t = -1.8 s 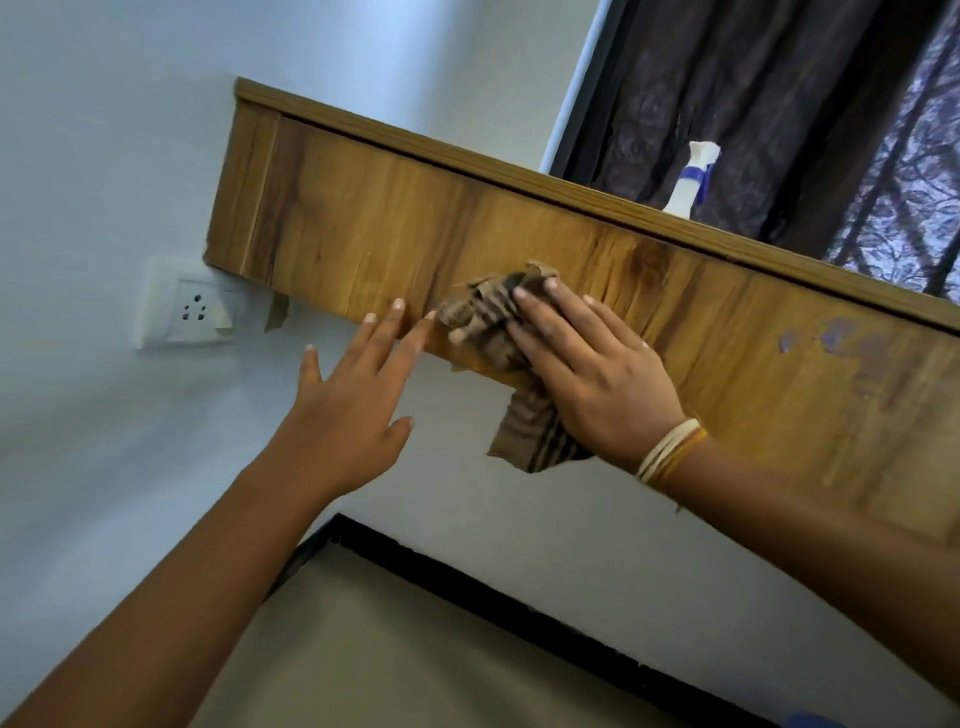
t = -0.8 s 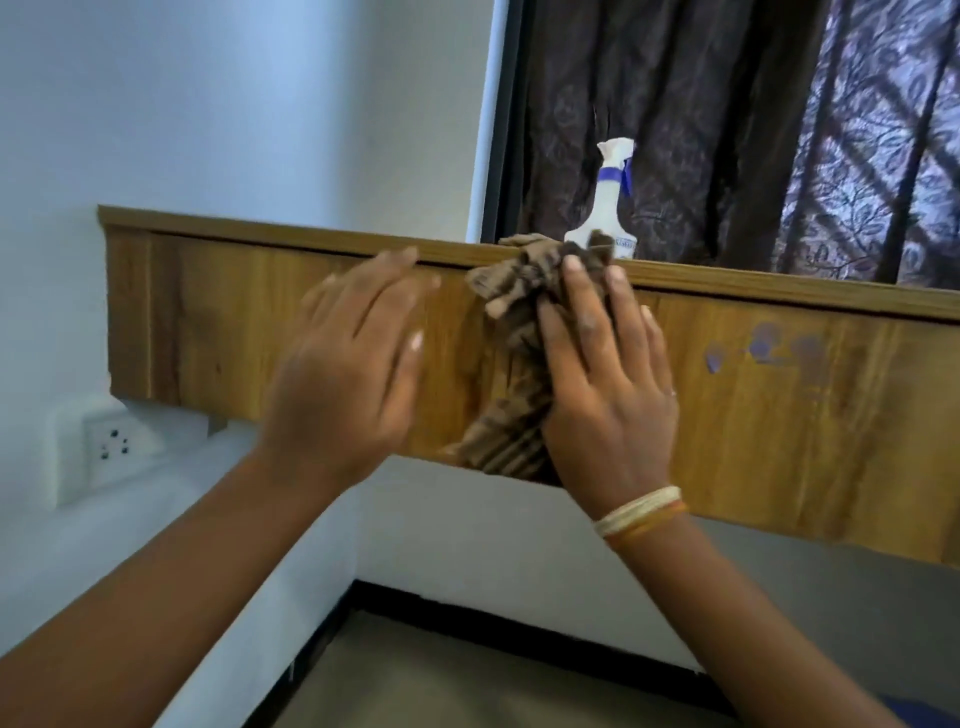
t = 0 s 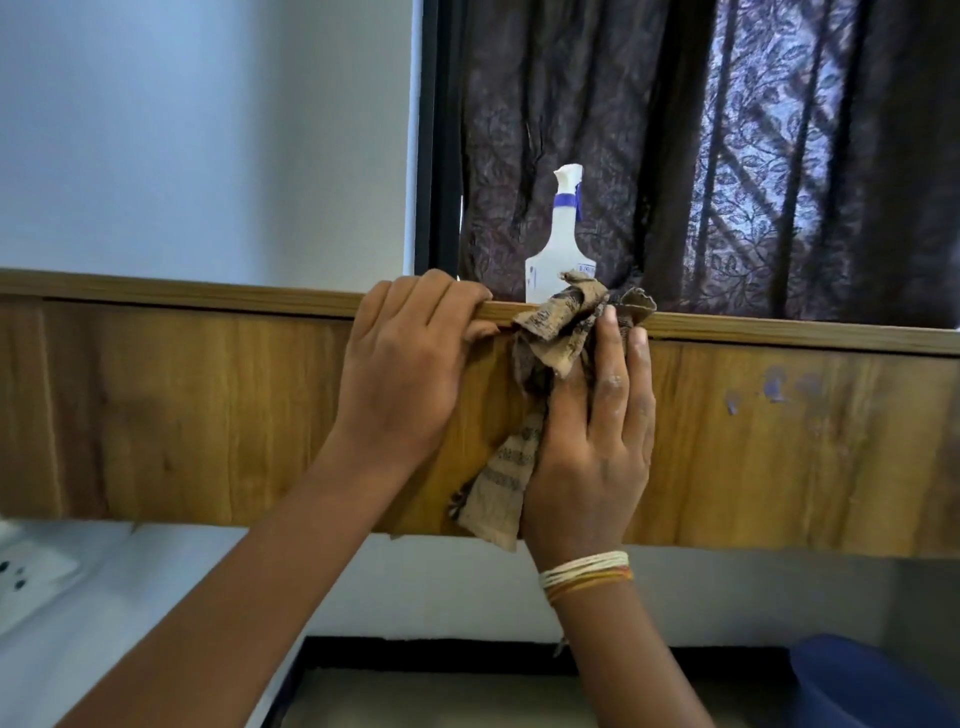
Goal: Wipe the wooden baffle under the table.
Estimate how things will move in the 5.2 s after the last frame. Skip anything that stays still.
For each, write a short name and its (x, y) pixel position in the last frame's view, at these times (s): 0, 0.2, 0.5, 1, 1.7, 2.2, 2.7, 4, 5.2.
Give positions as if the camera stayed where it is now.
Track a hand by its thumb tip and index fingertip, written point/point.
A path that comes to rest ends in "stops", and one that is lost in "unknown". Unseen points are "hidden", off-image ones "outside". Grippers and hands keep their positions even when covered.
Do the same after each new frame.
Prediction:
brown checked rag: (540, 368) (556, 368) (508, 372) (730, 480) (640, 408) (697, 346) outside outside outside
left hand: (484, 309)/(474, 298) (481, 317)/(473, 302) (483, 327)/(477, 294) (621, 343)/(605, 298) (591, 334)/(580, 317) (615, 333)/(603, 307) outside/(907, 336) outside outside
right hand: (584, 385)/(591, 339) (569, 387)/(582, 325) (546, 404)/(535, 334) (783, 454)/(779, 390) (678, 410)/(676, 345) (699, 361)/(702, 307) outside outside outside

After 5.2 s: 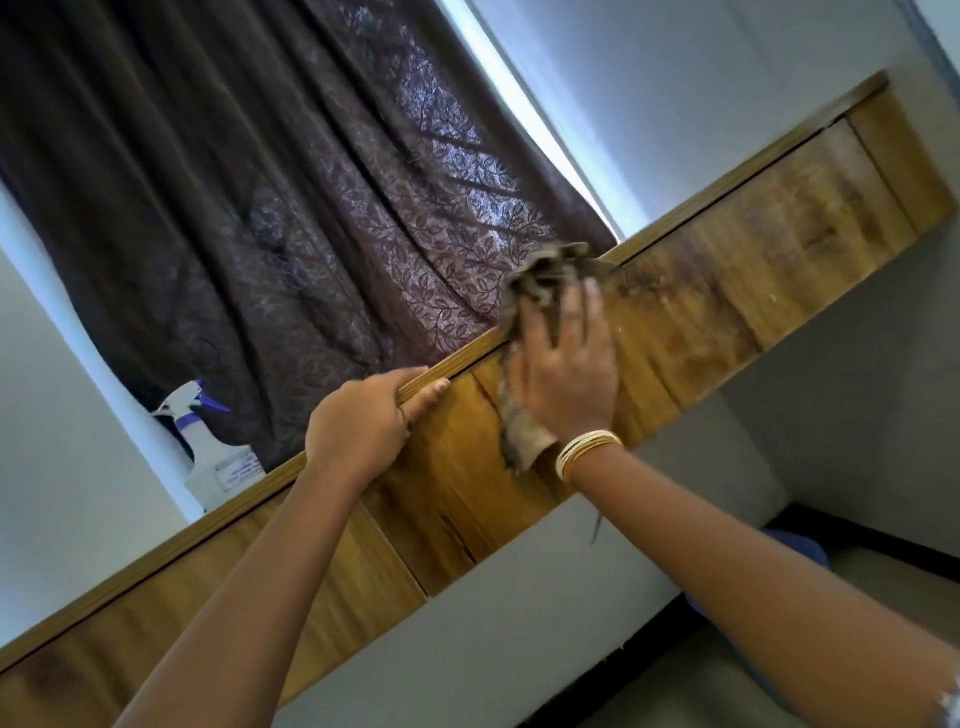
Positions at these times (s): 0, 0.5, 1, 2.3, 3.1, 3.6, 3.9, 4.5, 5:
brown checked rag: (528, 323) (504, 369) (529, 354) hidden hidden (874, 160) (790, 159) (413, 401) (92, 637)
left hand: (437, 374)/(424, 361) (425, 383)/(412, 379) (523, 331)/(508, 334) (683, 221)/(673, 215) (684, 209)/(690, 192) (695, 204)/(699, 189) (673, 221)/(686, 194) (130, 581)/(173, 525) outside
right hand: (511, 352)/(514, 306) (505, 362)/(494, 315) (537, 339)/(532, 294) unknown

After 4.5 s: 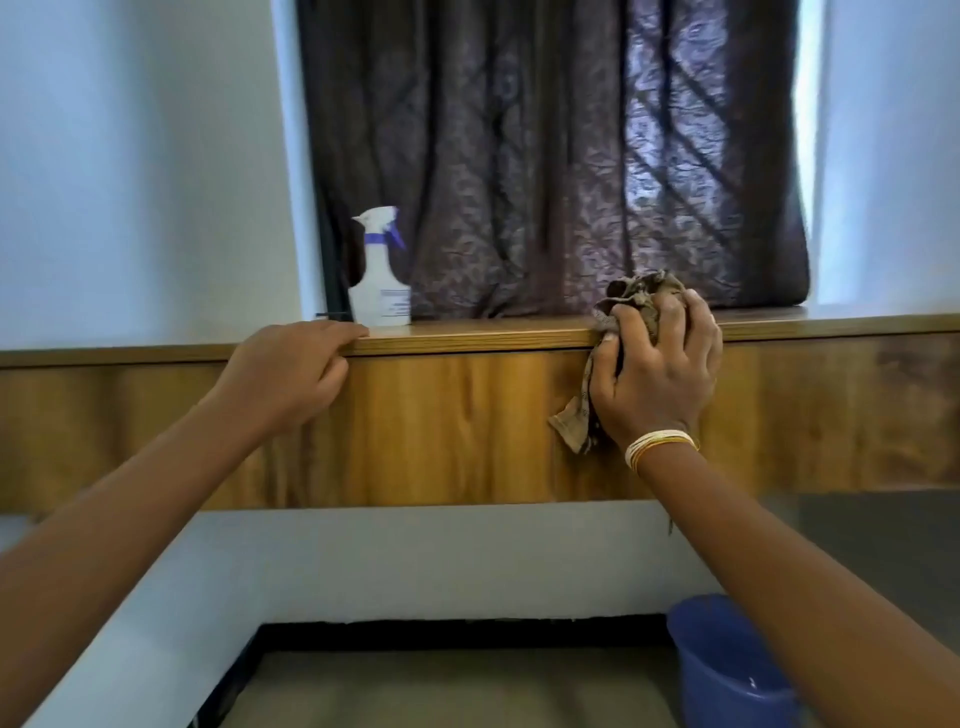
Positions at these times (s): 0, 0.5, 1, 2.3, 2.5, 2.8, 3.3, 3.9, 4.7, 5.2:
brown checked rag: (607, 338) (265, 375) (281, 392) (215, 322) (218, 340) (215, 357) (94, 367) outside outside (67, 292)
left hand: (339, 350)/(366, 323) (165, 386)/(190, 341) (152, 370)/(176, 350) (158, 374)/(176, 357) (135, 408)/(174, 371) (115, 386)/(176, 358) outside outside outside (34, 275)/(47, 311)
right hand: (617, 333)/(626, 313) (275, 345)/(303, 341) (296, 327)/(324, 321) (220, 361)/(208, 335) (235, 383)/(214, 349) (216, 391)/(215, 344) (67, 403)/(95, 350) outside outside (112, 228)/(39, 268)

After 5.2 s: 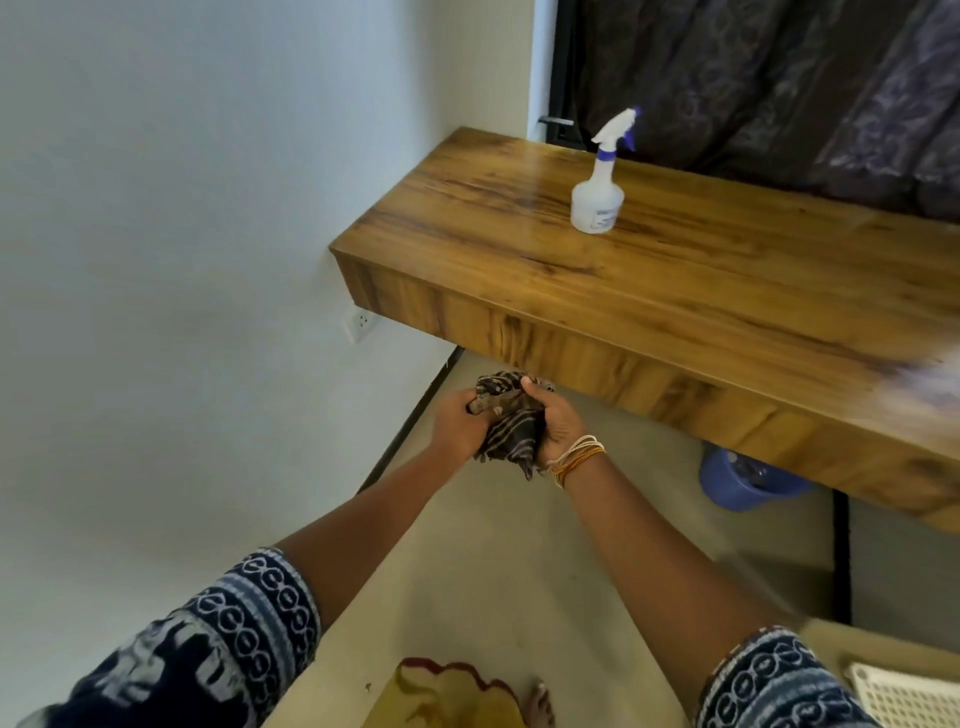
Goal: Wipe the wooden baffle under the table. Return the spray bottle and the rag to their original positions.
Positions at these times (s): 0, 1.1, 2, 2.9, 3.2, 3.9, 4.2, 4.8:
brown checked rag: (509, 420) (551, 338) (528, 257) (520, 257) stops
white spray bottle with blue trigger: (600, 189) (600, 189) (609, 192) (695, 351) (797, 506) outside outside outside
left hand: (498, 409)/(497, 408) (554, 339)/(546, 322) (529, 258)/(510, 237) (670, 415)/(652, 363) (751, 563)/(745, 494) outside outside outside
right hand: (515, 384)/(498, 402) (579, 315)/(582, 314) (598, 174)/(615, 181) (699, 325)/(695, 326) (791, 439)/(788, 433) outside outside outside

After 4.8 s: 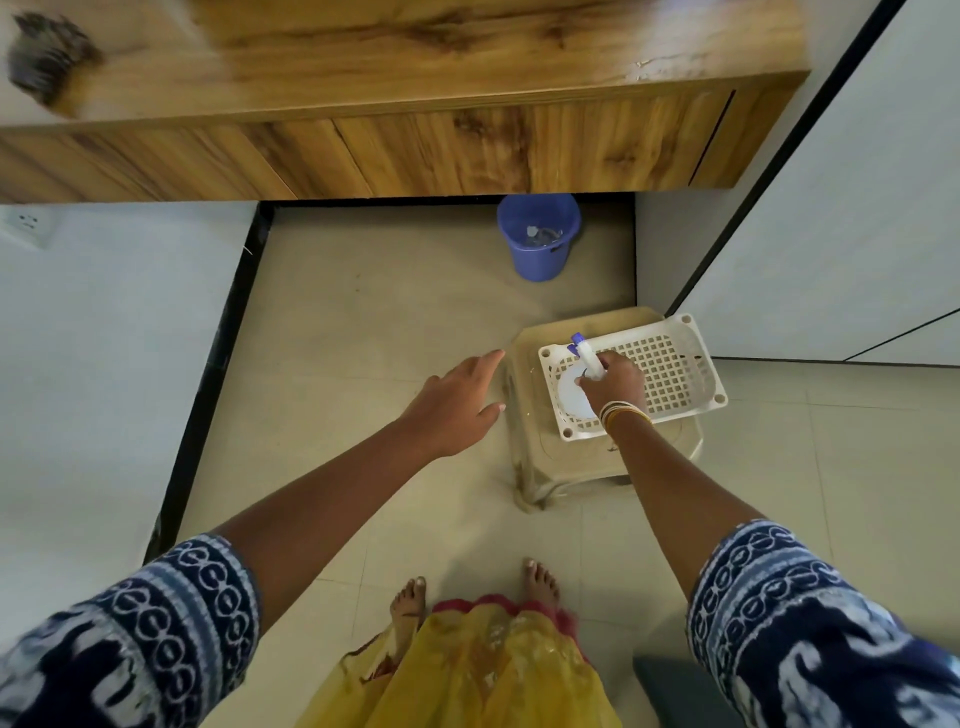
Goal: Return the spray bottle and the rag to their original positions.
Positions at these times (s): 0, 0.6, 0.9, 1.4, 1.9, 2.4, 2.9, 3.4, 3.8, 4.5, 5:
brown checked rag: (48, 56) (48, 56) (48, 56) (48, 56) (53, 56) (76, 74) (94, 65) (197, 127) (271, 197) (549, 310) (681, 336)
left hand: (500, 400)/(498, 346) (406, 318)/(387, 272) (223, 200)/(197, 162) (58, 77)/(32, 52) (15, 37)/(1, 33) (41, 45)/(54, 57) (62, 48)/(78, 51) (156, 116)/(155, 107) (240, 205)/(235, 172) (525, 327)/(522, 283) (616, 352)/(602, 318)
right hand: (577, 383)/(594, 367) (442, 317)/(455, 262) (271, 199)/(270, 159) (93, 85)/(102, 51) (59, 26)/(78, 29) (40, 29)/(59, 37) (67, 44)/(79, 38) (163, 114)/(190, 99) (227, 176)/(269, 168) (569, 323)/(564, 290) (697, 341)/(690, 306)

